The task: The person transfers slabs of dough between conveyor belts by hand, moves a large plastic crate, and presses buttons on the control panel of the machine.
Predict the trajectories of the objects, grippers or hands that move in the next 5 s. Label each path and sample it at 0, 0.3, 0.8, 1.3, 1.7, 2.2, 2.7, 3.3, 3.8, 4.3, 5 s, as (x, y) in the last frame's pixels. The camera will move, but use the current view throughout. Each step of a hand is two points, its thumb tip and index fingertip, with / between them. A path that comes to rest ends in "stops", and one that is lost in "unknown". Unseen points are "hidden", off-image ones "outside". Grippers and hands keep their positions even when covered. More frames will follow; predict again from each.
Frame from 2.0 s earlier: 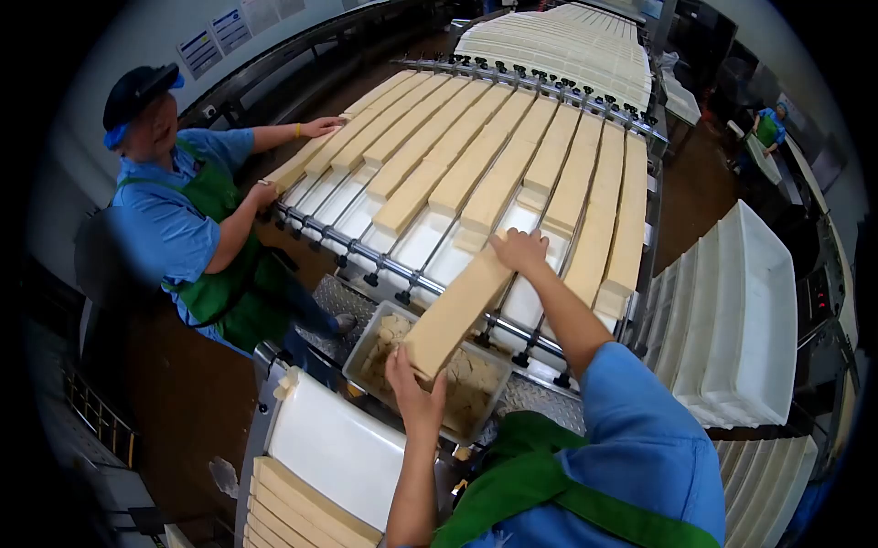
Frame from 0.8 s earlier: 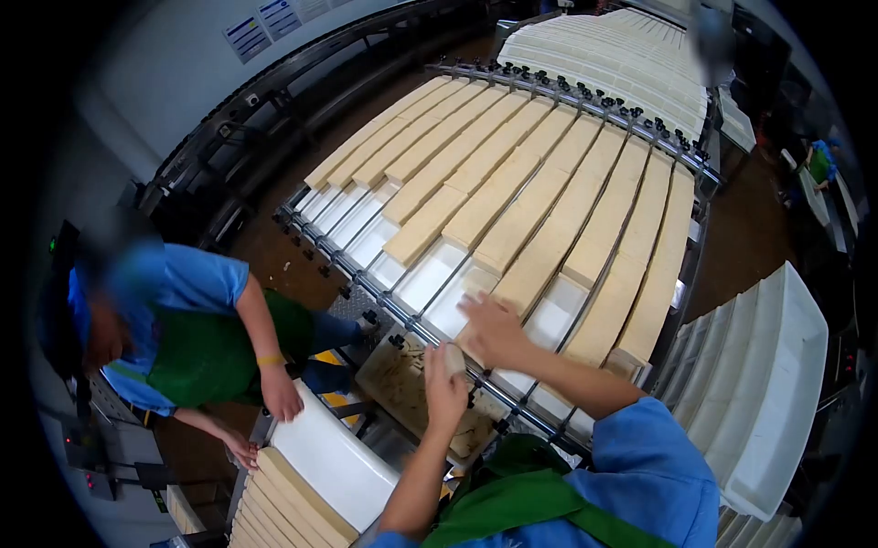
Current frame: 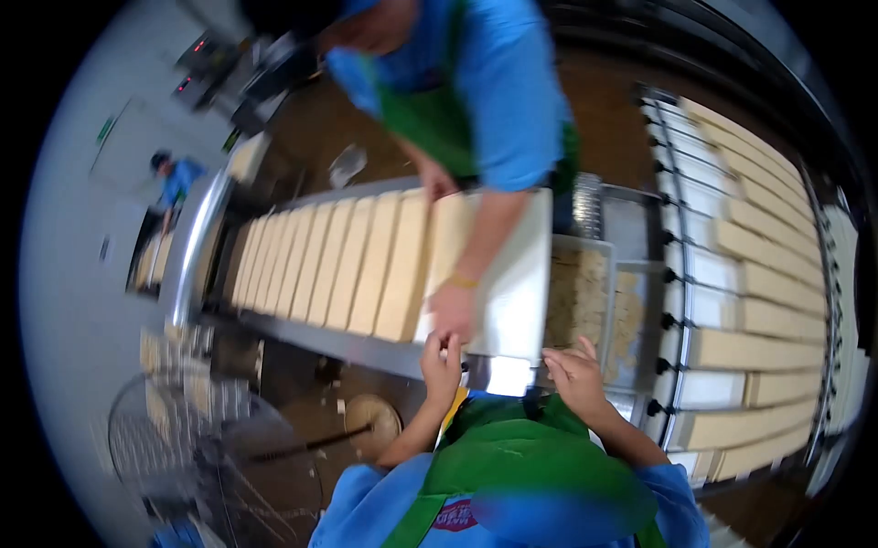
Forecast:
long dough slab: (403, 267) (407, 265) (418, 262) (466, 267) (566, 293) (685, 391) (710, 389) (746, 389) stops
long dough slab: (348, 264) (348, 264) (348, 264) (348, 264) (348, 264) (348, 264) (348, 264) (348, 264) (348, 264) (348, 264) (408, 268)
left hand: (455, 338)/(450, 330) (414, 339)/(380, 327) (427, 333)/(392, 311) (435, 334)/(416, 303) (503, 329)/(492, 292) (644, 420)/(674, 374) (679, 414)/(701, 380) (617, 366)/(626, 329) (540, 373)/(547, 358) (530, 371)/(540, 364) (398, 341)/(367, 327)
right hand: (547, 366)/(544, 361) (455, 335)/(453, 331) (413, 223)/(424, 197) (479, 218)/(509, 200) (611, 275)/(647, 282) (741, 380)/(739, 390) (748, 383)/(759, 387) (687, 395)/(687, 382) (683, 387)/(688, 377) (690, 384)/(696, 377) (516, 348)/(510, 343)

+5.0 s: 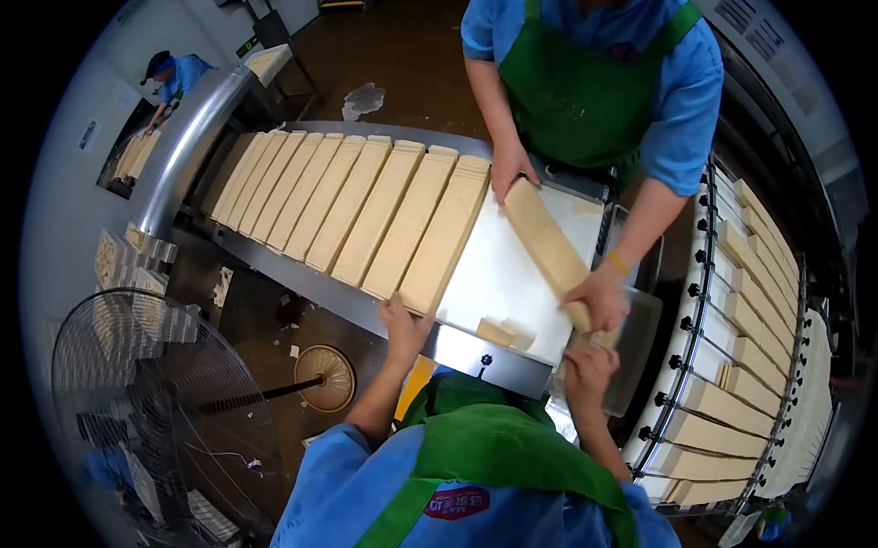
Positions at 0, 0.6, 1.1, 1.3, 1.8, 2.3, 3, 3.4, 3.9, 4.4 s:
long dough slab: (446, 236) (452, 229) (518, 252) (549, 274) (703, 315) (730, 334) (744, 350) (746, 351) (748, 356) (755, 364)
small dough scrap: (499, 333) (499, 333) (499, 333) (499, 333) (499, 333) hidden hidden (545, 336) hidden hidden
left hand: (424, 315)/(392, 292) (444, 307)/(412, 275) (468, 319)/(454, 275) (502, 325)/(491, 283) (664, 317)/(681, 279) (703, 318)/(717, 301) (600, 343)/(600, 318) (564, 361)/(559, 338) (573, 390)/(581, 386) (569, 389)/(572, 386)
right hand: (569, 358)/(569, 353) (458, 187)/(478, 163) (537, 209)/(574, 203) (570, 238)/(605, 233) (732, 319)/(735, 335) (731, 327)/(743, 336) (704, 311)/(710, 308) (705, 318)/(712, 312) stops

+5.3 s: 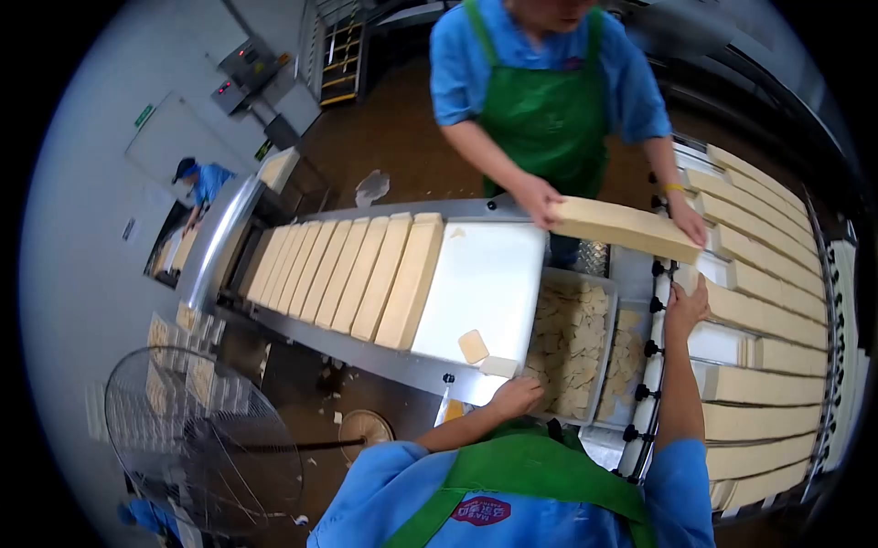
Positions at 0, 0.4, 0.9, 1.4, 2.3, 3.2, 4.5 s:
long dough slab: (410, 281) (410, 281) (411, 279) (416, 280) (537, 303) (692, 334) (739, 342)
left hand: (537, 398)/(538, 394) (521, 400)/(528, 397) (413, 354)/(378, 337) (417, 345)/(386, 324) (473, 342)/(463, 309) (659, 342)/(670, 304) (487, 356)/(493, 344)
right hand: (674, 290)/(677, 282) (679, 291)/(682, 285) (651, 286)/(655, 277) (414, 234)/(430, 215) (567, 272)/(604, 273) (750, 341)/(751, 351) (665, 322)/(664, 308)

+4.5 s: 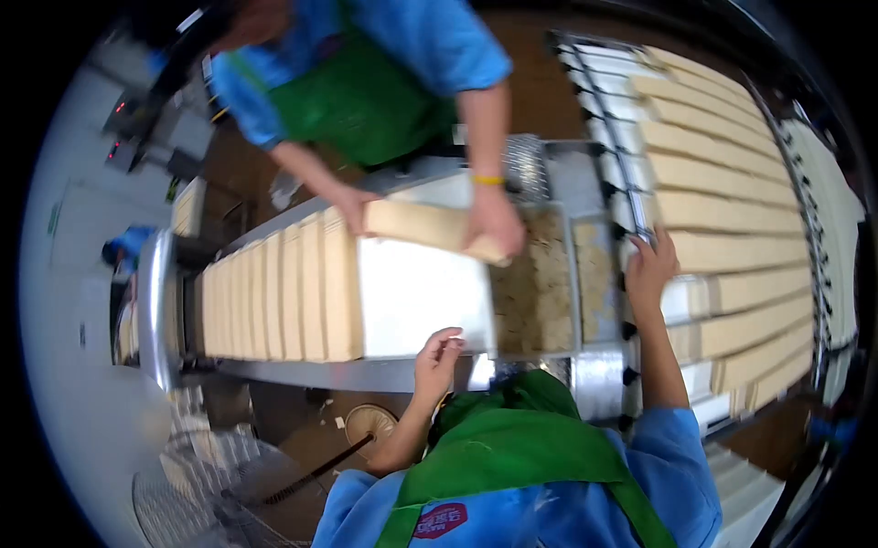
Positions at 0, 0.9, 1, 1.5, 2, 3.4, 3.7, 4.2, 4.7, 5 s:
long dough slab: (340, 285) (360, 279) (359, 276) (469, 280) (663, 422) (716, 422) (736, 416) (736, 416) (736, 416) hidden
long dough slab: (295, 292) (295, 292) (295, 292) (295, 292) (295, 292) (295, 292) (295, 292) (295, 292) (295, 292) (351, 281)
small dough scrap: hidden hidden hidden hidden hidden (661, 428) (589, 326) hidden hidden hidden
left hand: (456, 344)/(457, 328) (368, 343)/(333, 330) (370, 341)/(336, 328) (431, 346)/(408, 316) (590, 441)/(613, 438) (650, 422)/(663, 416) (582, 332)/(578, 306) (482, 359)/(482, 355) (352, 356)/(326, 354) (357, 349)/(328, 344)
right hand: (639, 253)/(635, 237) (319, 237)/(329, 211) (324, 238)/(337, 214) (478, 237)/(526, 221) (720, 408)/(722, 417) (751, 386)/(761, 395) (690, 345)/(715, 334) (559, 348)/(554, 343) (442, 359)/(443, 364) (365, 315)/(360, 311)

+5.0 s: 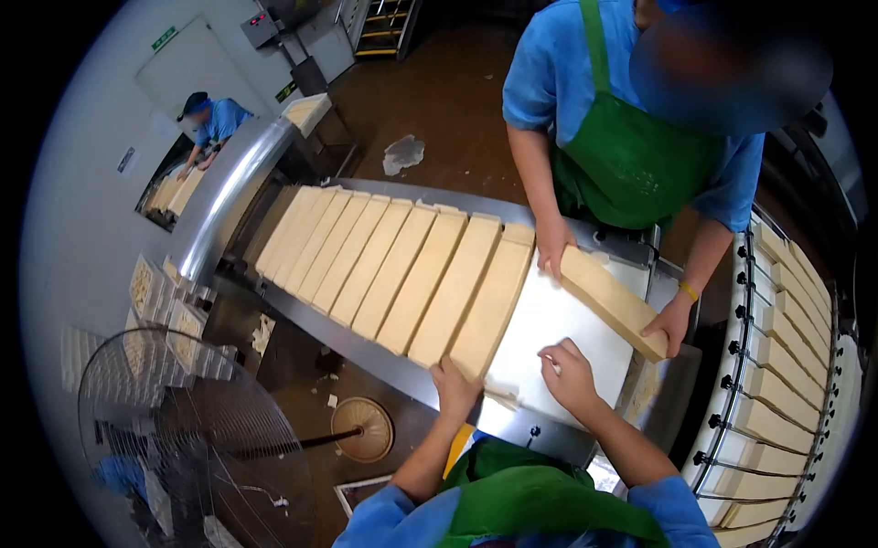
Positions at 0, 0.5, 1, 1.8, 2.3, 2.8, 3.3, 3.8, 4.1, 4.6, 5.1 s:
long dough slab: (492, 304) (499, 312) (572, 339) (672, 509) (683, 506) (702, 511) (714, 516) (721, 516) stops
small dough scrap: hidden hidden hidden hidden hidden hidden hidden (563, 419) (586, 417) (654, 433) hidden
left hand: (479, 378)/(448, 357) (485, 380)/(451, 352) (540, 394)/(520, 354) (657, 544)/(694, 519) (668, 539)/(698, 516) (676, 525)/(704, 513) (656, 456)/(672, 434) (609, 429)/(601, 402) (593, 421)/(565, 401) (646, 441)/(649, 412) (593, 430)/(596, 422)
right hand: (546, 363)/(543, 356) (496, 249)/(517, 229) (605, 299)/(642, 291) (729, 513)/(719, 517) (729, 514)/(732, 516) (684, 529)/(701, 522) (683, 524)/(687, 522) (687, 521)/(692, 512) (684, 518)/(687, 509) (693, 509)/(699, 504) (695, 507)/(715, 504)

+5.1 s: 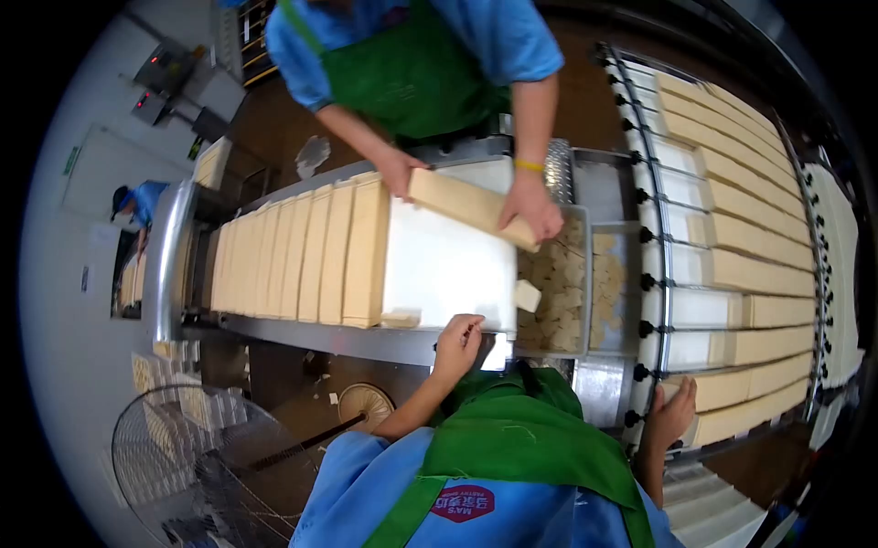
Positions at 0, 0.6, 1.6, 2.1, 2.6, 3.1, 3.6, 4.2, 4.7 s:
long dough slab: (364, 253) (371, 248) (360, 238) (463, 236) (674, 301) (725, 318) (756, 320) (739, 310) (722, 317)
left hand: (476, 327)/(478, 319) (384, 322)/(349, 310) (395, 310)/(358, 296) (432, 305)/(406, 275) (594, 317)/(607, 265) (656, 329)/(670, 286) (679, 327)/(691, 294) (611, 314)/(611, 274) (389, 316)/(356, 308)
right hand: (662, 387)/(688, 378) (671, 384)/(703, 383) (358, 198)/(373, 167) (474, 199)/(518, 181) (709, 294)/(721, 309) (742, 299)/(745, 307) (728, 293)/(738, 286) (679, 307)/(680, 298) (595, 293)/(592, 282)

